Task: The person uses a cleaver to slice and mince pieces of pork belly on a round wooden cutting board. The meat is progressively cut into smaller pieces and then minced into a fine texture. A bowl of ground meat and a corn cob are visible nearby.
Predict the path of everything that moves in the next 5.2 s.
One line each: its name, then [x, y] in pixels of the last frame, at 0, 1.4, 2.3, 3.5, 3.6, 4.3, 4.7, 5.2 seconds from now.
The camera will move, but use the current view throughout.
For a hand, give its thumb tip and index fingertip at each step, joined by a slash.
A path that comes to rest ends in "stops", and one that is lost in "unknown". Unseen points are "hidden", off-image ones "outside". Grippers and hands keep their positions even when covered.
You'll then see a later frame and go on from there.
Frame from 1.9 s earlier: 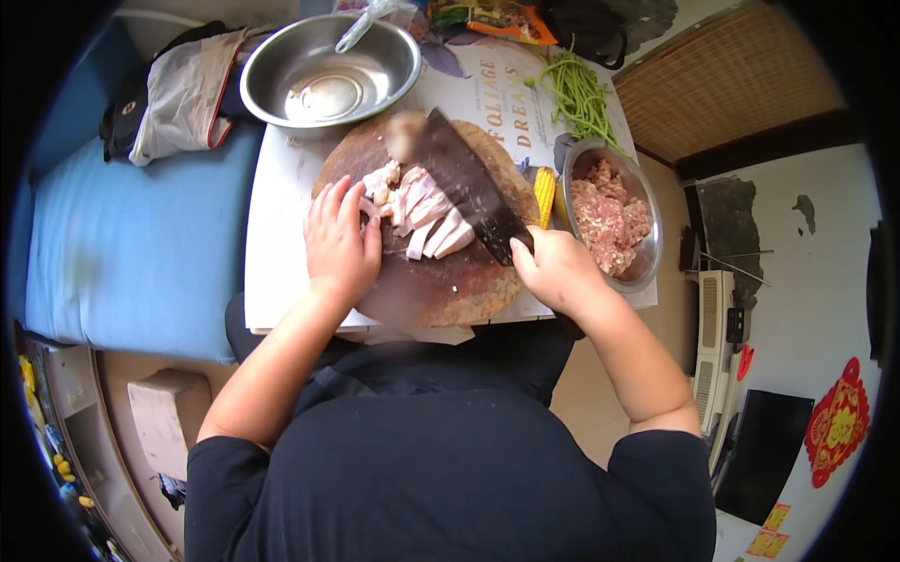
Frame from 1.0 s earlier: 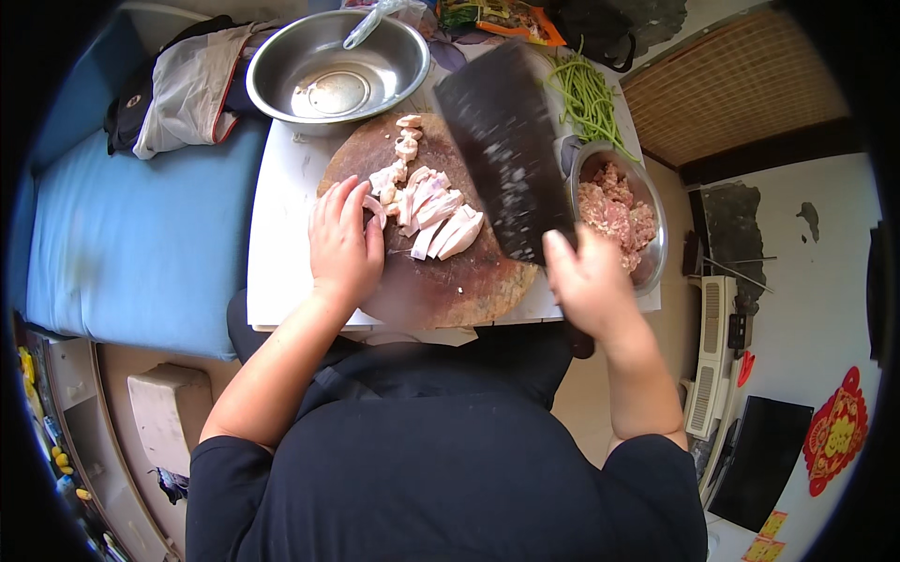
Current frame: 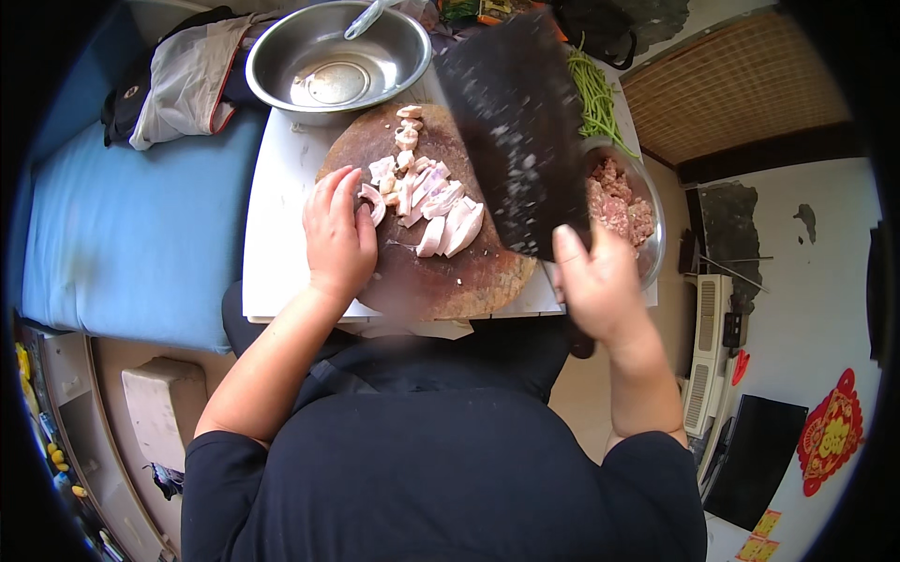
dark cleaver with wooden handle: [520, 155] [504, 169] [546, 211] [473, 172] [497, 146] [505, 136] [454, 176] [464, 146]
pile of pork belly pieces: [426, 204] [426, 204] [448, 214] [432, 213] stops
left hand: [362, 209]/[359, 173] [365, 210]/[365, 177] [424, 227]/[433, 208] [356, 205]/[359, 183] [356, 205]/[358, 182] [353, 208]/[355, 185] [356, 206]/[358, 183] [349, 208]/[351, 181]
right hand: [546, 238]/[548, 248] [545, 232]/[547, 240] [569, 274]/[565, 287] [526, 225]/[534, 234] [531, 223]/[536, 232] [525, 211]/[530, 219] [507, 215]/[516, 225] [511, 192]/[517, 201]

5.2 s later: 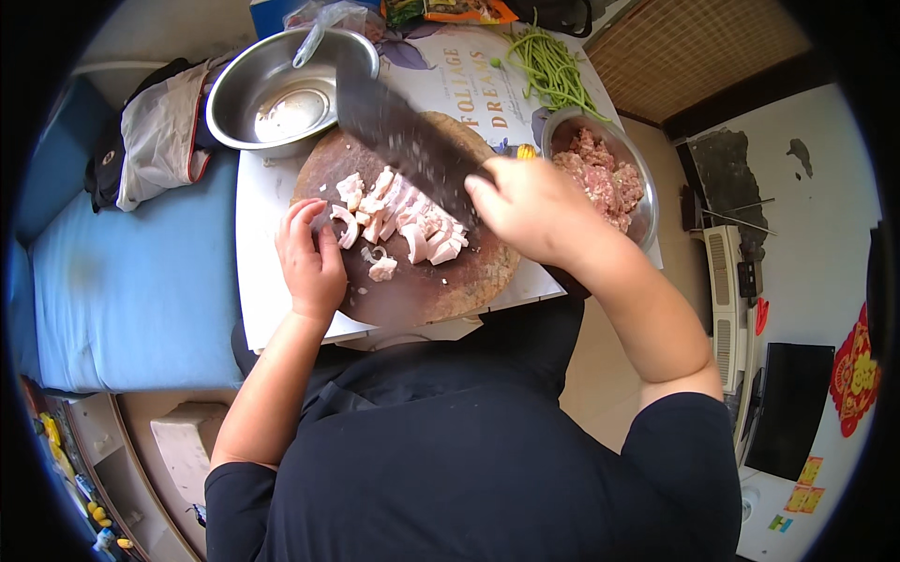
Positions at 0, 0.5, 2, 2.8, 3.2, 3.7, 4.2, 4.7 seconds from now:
dark cleaver with wooden handle: [419, 148] [428, 164] [455, 154] [466, 136] [464, 134] [458, 161] [493, 129] [477, 163]
right hand: [473, 183]/[485, 191] [479, 189]/[493, 197] [505, 186]/[518, 194] [507, 177]/[519, 187] [511, 172]/[517, 184] [506, 179]/[521, 187] [533, 174]/[537, 184] [520, 188]/[535, 194]

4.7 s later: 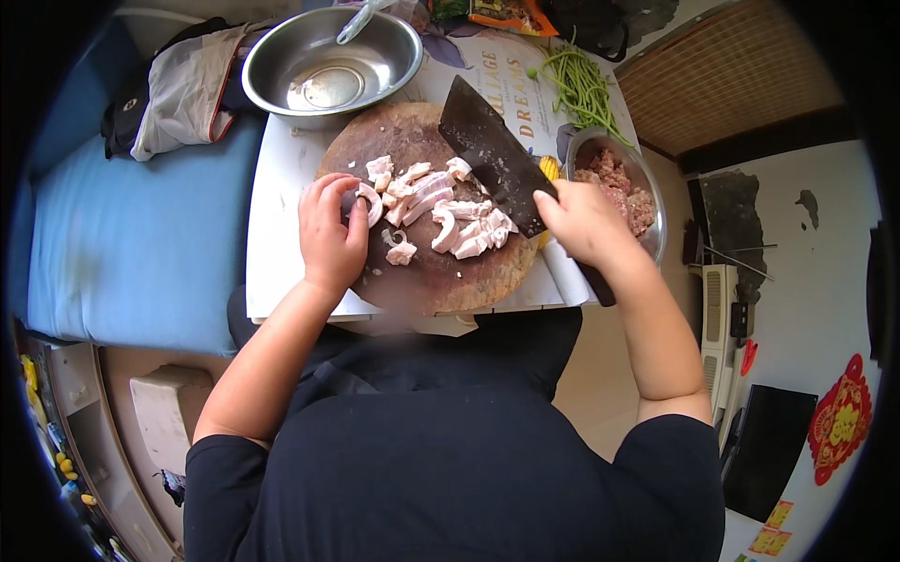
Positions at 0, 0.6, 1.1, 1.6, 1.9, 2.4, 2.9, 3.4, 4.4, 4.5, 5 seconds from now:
dark cleaver with wooden handle: [502, 163] [459, 168] [463, 149] [457, 162] [484, 137] [473, 161] [498, 145] [522, 182] [479, 193] [475, 188] [403, 219]
left hand: [358, 202]/[355, 183] [353, 202]/[351, 182] [346, 203]/[347, 179] [350, 202]/[347, 181] [350, 203]/[347, 182] [348, 203]/[348, 180] [348, 204]/[348, 181] [385, 251]/[373, 175] [478, 267]/[486, 292] [482, 262]/[495, 298] [413, 263]/[417, 261]
right hand: [542, 193]/[553, 201] [505, 209]/[519, 217] [512, 188]/[523, 200] [505, 206]/[520, 215] [525, 189]/[529, 200] [523, 194]/[531, 206] [523, 202]/[531, 214] [554, 240]/[547, 254] [499, 271]/[477, 292] [500, 268]/[476, 291] [491, 319]/[472, 325]

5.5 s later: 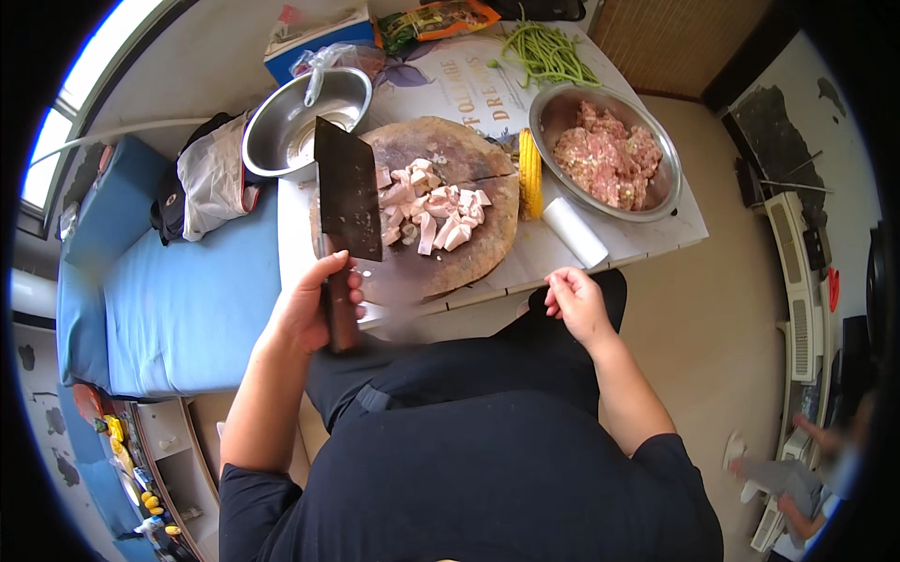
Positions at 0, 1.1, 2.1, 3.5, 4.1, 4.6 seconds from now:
dark cleaver with wooden handle: [347, 201] [346, 145] [369, 156] [358, 174] [356, 194] [352, 156]
left hand: [342, 250]/[350, 264] [338, 243]/[331, 247] [342, 255]/[335, 253] [336, 262]/[329, 258] [337, 274]/[330, 273] [329, 263]/[325, 257]
right hand: [552, 277]/[546, 284] [594, 283]/[596, 285] stops

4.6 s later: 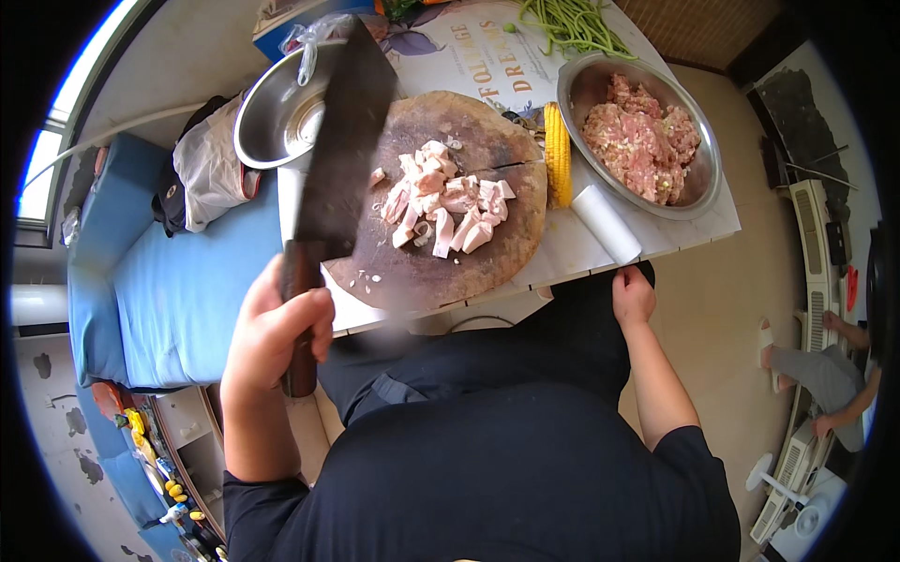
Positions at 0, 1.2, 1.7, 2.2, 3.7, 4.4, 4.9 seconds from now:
dark cleaver with wooden handle: [342, 157] [354, 147] [366, 175] [339, 149] [350, 140] [342, 151] [368, 199]
left hand: [326, 292]/[322, 279] [356, 284]/[348, 273] [361, 261]/[353, 263] [346, 280]/[344, 276] [329, 293]/[326, 284] [317, 313]/[311, 302] [359, 302]/[352, 300]

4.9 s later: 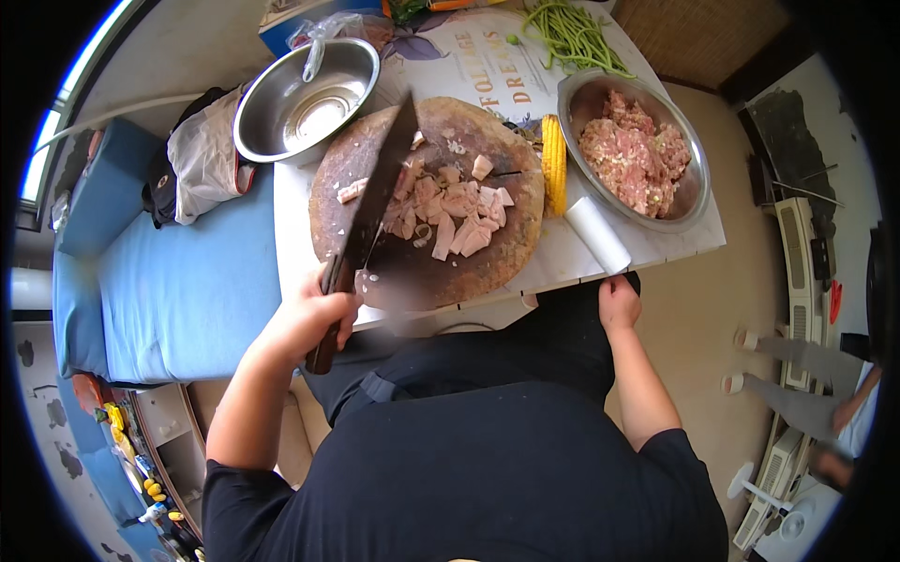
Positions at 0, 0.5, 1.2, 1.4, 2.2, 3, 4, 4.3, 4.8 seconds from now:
dark cleaver with wooden handle: [377, 197] [352, 175] [360, 195] [307, 163] [347, 188] [378, 189] [375, 158] [384, 161] [353, 151]
left hand: [362, 299]/[355, 296] [322, 304]/[317, 297] [333, 290]/[329, 291] [324, 307]/[316, 298] [347, 298]/[346, 294] [368, 289]/[362, 287] [352, 299]/[346, 294] [348, 288]/[347, 283] [350, 289]/[343, 291]

